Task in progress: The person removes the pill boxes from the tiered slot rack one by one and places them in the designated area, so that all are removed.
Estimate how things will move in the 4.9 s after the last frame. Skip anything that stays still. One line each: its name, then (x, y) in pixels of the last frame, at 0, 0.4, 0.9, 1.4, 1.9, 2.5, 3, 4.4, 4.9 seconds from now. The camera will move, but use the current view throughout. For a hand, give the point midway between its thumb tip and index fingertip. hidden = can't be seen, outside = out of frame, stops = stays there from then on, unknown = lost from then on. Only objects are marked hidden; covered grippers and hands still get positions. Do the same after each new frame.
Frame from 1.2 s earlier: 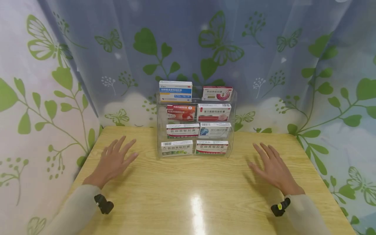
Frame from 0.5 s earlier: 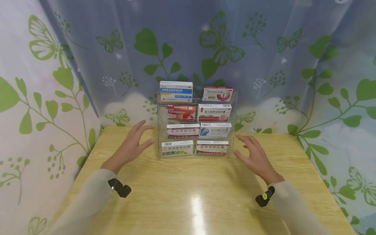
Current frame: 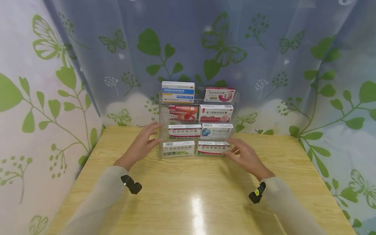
white pill box with pink and green stripes: (213, 148) (213, 150) (213, 150) (211, 143) (193, 164) (183, 179) stops
white pill box with green circles: (179, 149) (179, 149) (179, 149) (179, 149) (179, 149) (179, 149) (179, 149) (179, 149) (193, 143)
right hand: (223, 144) (221, 145) (222, 145) (222, 139) (206, 155) (195, 167) (195, 166) (190, 144) (205, 138)

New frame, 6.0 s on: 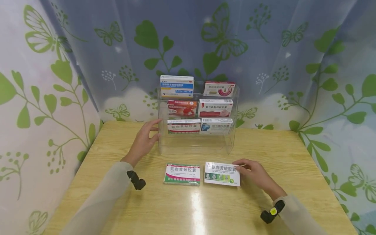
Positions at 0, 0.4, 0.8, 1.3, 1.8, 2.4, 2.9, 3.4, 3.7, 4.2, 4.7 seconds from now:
white pill box with blue head picture: (216, 126) (216, 126) (216, 126) (216, 126) (216, 126) (215, 126) (214, 125) (225, 121) (240, 139) (254, 171) (251, 175)
right hand: (231, 163) (228, 165) (227, 164) (231, 142) (229, 128) (226, 124) (224, 122) (239, 118) (252, 133) (261, 157) (256, 164)

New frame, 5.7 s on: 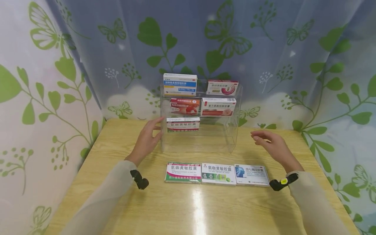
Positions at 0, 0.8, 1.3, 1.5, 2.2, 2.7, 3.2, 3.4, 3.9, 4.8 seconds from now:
white pill box with pink and green stripes: (183, 124) (183, 124) (182, 125) (181, 125) (197, 118) (246, 124) (274, 150) (282, 159) (288, 174) (284, 176)
right hand: (249, 134) (201, 120) (194, 122) (194, 122) (211, 113) (259, 117) (284, 139) (290, 147) (294, 161) (286, 164)

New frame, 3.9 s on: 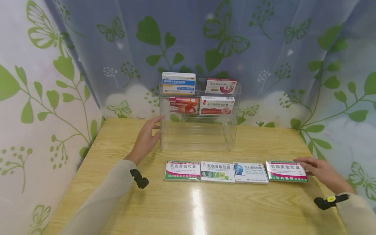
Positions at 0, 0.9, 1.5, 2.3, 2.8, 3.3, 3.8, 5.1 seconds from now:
white pill box with pink and green stripes: (286, 172) (282, 173) (281, 174) (273, 174) stops
right hand: (292, 158) (284, 162) (284, 163) (276, 141) (250, 117) (229, 100) (222, 101) (229, 104)

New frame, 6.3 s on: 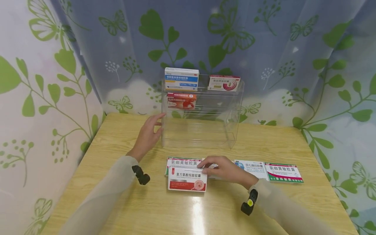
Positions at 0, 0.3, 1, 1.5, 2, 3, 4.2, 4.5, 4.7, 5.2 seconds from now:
white pill box with red band: (187, 180) (184, 186) stops
red and orange pill box: (182, 101) (182, 101) (182, 101) (182, 101) (182, 101) (182, 101) (184, 98) (194, 97) (203, 104) (216, 147)
right hand: (199, 167) (195, 173) (194, 174) (191, 183) (192, 182) (196, 107) (195, 96) (206, 95) (216, 101) (228, 138)

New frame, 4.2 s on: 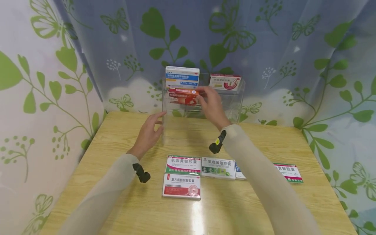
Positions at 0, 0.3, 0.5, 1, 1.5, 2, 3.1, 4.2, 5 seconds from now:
red and orange pill box: (184, 97) (194, 96) (203, 103) (216, 146) (218, 183) (218, 187) stops
right hand: (196, 95) (207, 94) (217, 100) (228, 137) (228, 170) (228, 175) (237, 149) (235, 80) (227, 81)

